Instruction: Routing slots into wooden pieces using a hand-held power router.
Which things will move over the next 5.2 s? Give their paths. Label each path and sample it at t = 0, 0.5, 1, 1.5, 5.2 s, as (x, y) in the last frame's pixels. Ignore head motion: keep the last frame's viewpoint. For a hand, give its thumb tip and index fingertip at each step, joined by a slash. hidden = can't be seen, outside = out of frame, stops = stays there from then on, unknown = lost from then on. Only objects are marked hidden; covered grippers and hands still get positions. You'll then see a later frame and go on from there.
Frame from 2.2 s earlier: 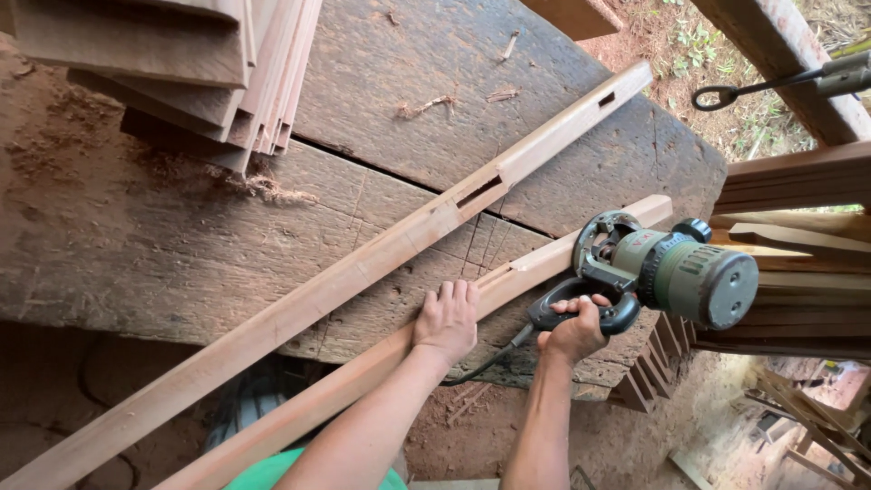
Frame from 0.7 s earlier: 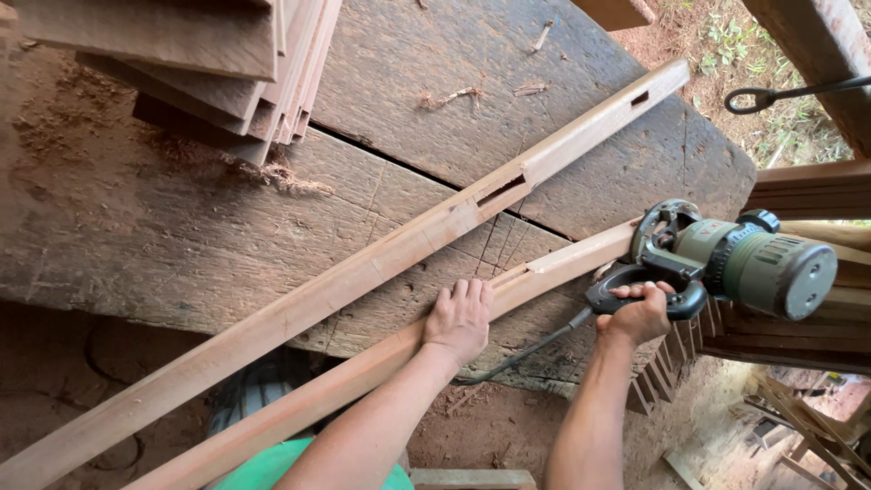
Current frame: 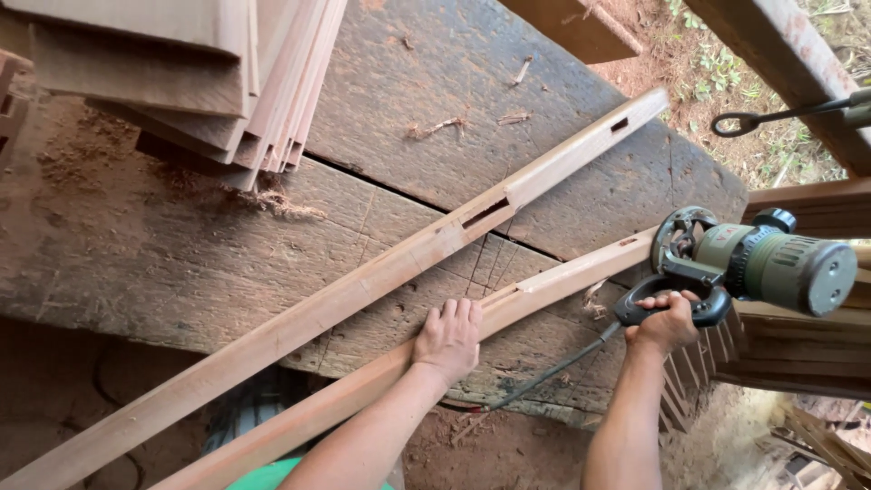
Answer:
green power router: (749, 264) (745, 253) (694, 280) (638, 312) (597, 380)
long bent wooden leg with slots: (361, 385) (363, 382) (365, 380) (368, 377) (387, 348)
left hand: (470, 339)/(470, 313) (466, 338)/(467, 310) (466, 336)/(466, 309) (471, 338)/(471, 309) (372, 371)/(379, 342)
right hand: (678, 295)/(693, 294) (681, 289)/(695, 287) (610, 310)/(635, 304) (552, 342)/(577, 334) (584, 432)/(583, 422)

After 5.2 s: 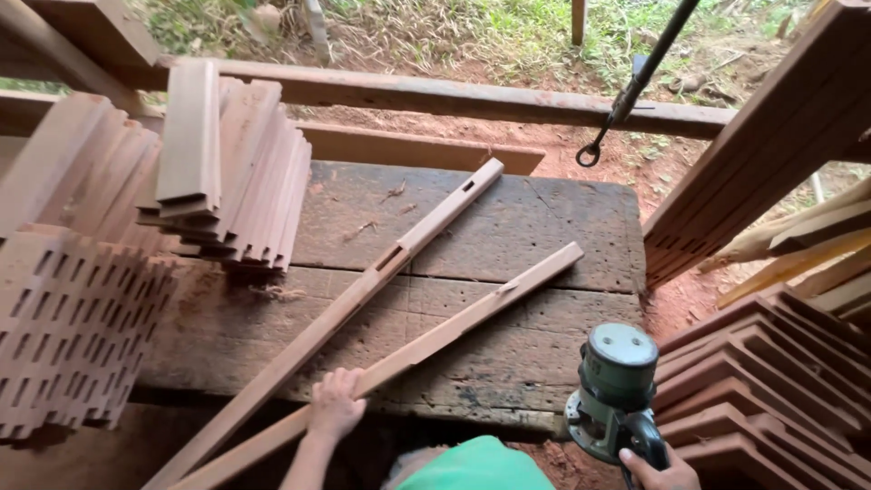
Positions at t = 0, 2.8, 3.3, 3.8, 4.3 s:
green power router: (615, 389) (660, 357) (626, 319) (606, 302) (603, 305)
long bent wooden leg with slots: (367, 380) (368, 442) (361, 441) (368, 462) (369, 467)
left hand: (360, 399)/(359, 374) (554, 317)/(544, 329) (571, 329)/(542, 316) (558, 325)/(547, 317) (555, 323)/(546, 315)
right hand: (631, 457)/(635, 450) (665, 444)/(670, 421) (634, 385)/(635, 371) (621, 363)/(614, 357) (612, 367)/(608, 358)

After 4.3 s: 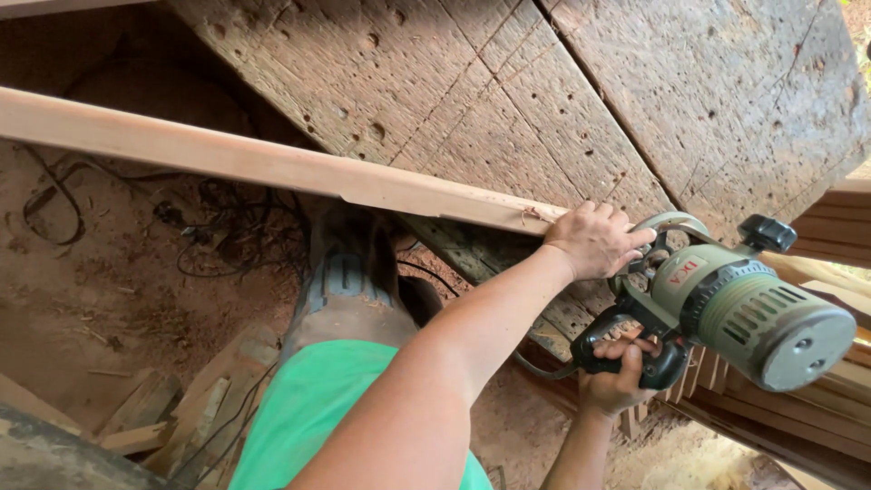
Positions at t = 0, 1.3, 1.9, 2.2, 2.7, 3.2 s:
green power router: (721, 304) (732, 279) (708, 305) (695, 328) (636, 351) (627, 344)
long bent wooden leg with slots: (286, 167) (278, 145) (276, 128) (286, 126) (296, 118) (292, 120)
left hand: (633, 243)/(637, 226) (636, 239)/(643, 216) (627, 238)/(644, 217) (623, 234)/(633, 211) (627, 250)/(638, 212) (645, 216)/(611, 214)
right hand: (636, 347)/(646, 342) (656, 341)/(667, 334) (614, 331)/(626, 332) (618, 370)/(633, 363) (569, 393)/(572, 387) (557, 381)/(564, 375)

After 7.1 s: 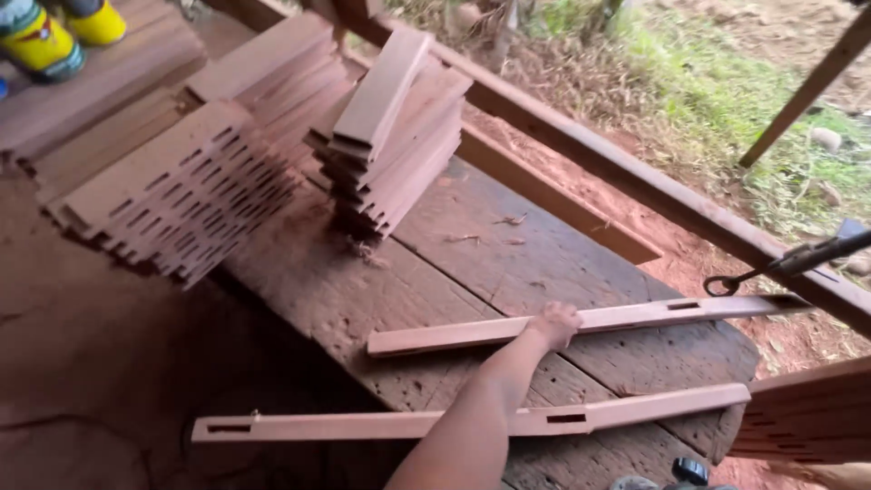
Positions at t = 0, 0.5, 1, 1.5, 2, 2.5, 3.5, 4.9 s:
green power router: hidden hidden outside outside outside outside (690, 440) (665, 401)
long bent wooden leg with slots: (470, 425) (470, 425) (420, 414) (434, 395) (408, 407) (371, 405) (346, 433) (338, 436)
long bent wooden leg with slots: (578, 321) (571, 293) (530, 272) stops
left hand: (577, 331)/(580, 322) (507, 297)/(515, 284) (527, 417)/(533, 401) (549, 415)/(543, 389) (633, 409)/(638, 392) (614, 413)/(588, 417) (614, 437)/(610, 408) (587, 407)/(590, 401)

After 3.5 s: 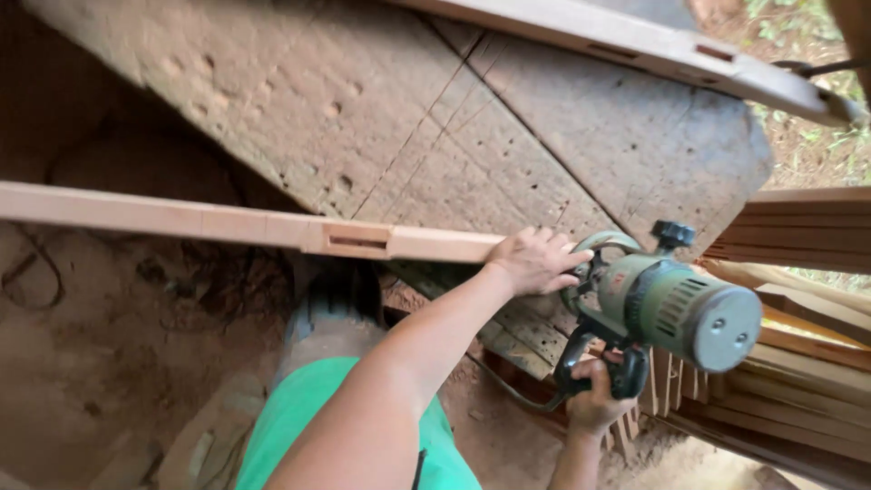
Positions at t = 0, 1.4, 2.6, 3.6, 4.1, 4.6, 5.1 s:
green power router: (660, 304) (663, 263) (637, 335) (614, 349) (635, 314) (659, 292) (658, 285)
long bent wooden leg with slots: (225, 223) (218, 215) (238, 186) (261, 168) (250, 170) (239, 188) (249, 199)
left hand: (576, 274)/(587, 244) (560, 235)/(566, 227) (546, 253)/(563, 227) (578, 231)/(556, 221) (584, 243)/(561, 230) (571, 261)/(581, 241) (567, 253)/(565, 236)
right hand: (598, 365)/(613, 356) (612, 332)/(621, 322) (573, 391)/(589, 384) (553, 401)/(563, 392) (571, 371)/(602, 358) (595, 353)/(601, 344) (591, 341)/(602, 336)

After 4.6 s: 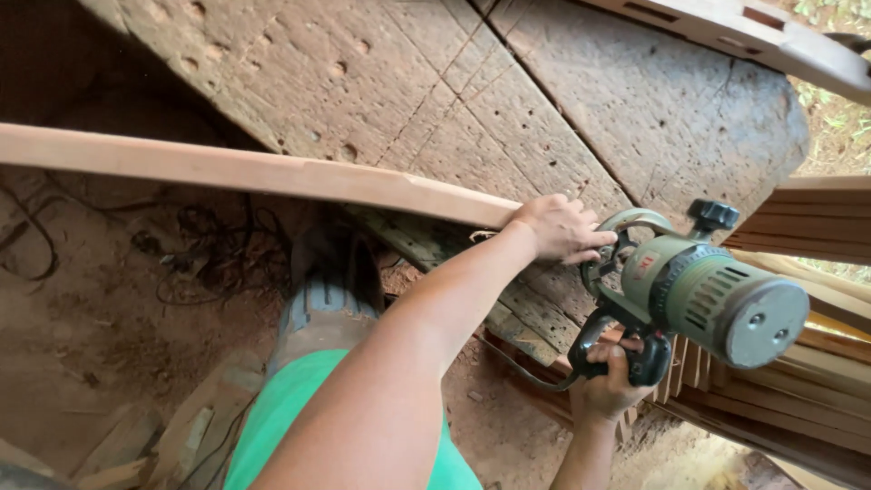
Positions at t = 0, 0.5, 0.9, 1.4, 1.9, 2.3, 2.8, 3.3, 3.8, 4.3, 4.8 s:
green power router: (691, 290) (691, 282) (701, 272) (706, 267) (687, 286) (653, 329) (617, 324) stops
long bent wooden leg with slots: (238, 170) (249, 182) (250, 186) (242, 178) (241, 166) (266, 149) (269, 120) (285, 100) (292, 76) (290, 65) (280, 91)
left hand: (597, 253)/(607, 231) (591, 243)/(589, 225) (590, 235)/(593, 221) (583, 224)/(594, 218) (594, 239)/(597, 220) (581, 223)/(582, 212) (583, 230)/(583, 211) (597, 219)/(586, 198) (611, 212)/(596, 193) (566, 228)/(602, 204) (573, 206)/(576, 186)
right hand: (618, 350)/(625, 341) (614, 337)/(626, 333) (621, 330)/(635, 322) (632, 326)/(642, 319) (607, 329)/(626, 328) (585, 386)/(600, 374) (555, 380)/(562, 370) (554, 378)/(560, 369) (554, 375)/(557, 367) (553, 370)/(558, 362) (548, 375)/(555, 363)

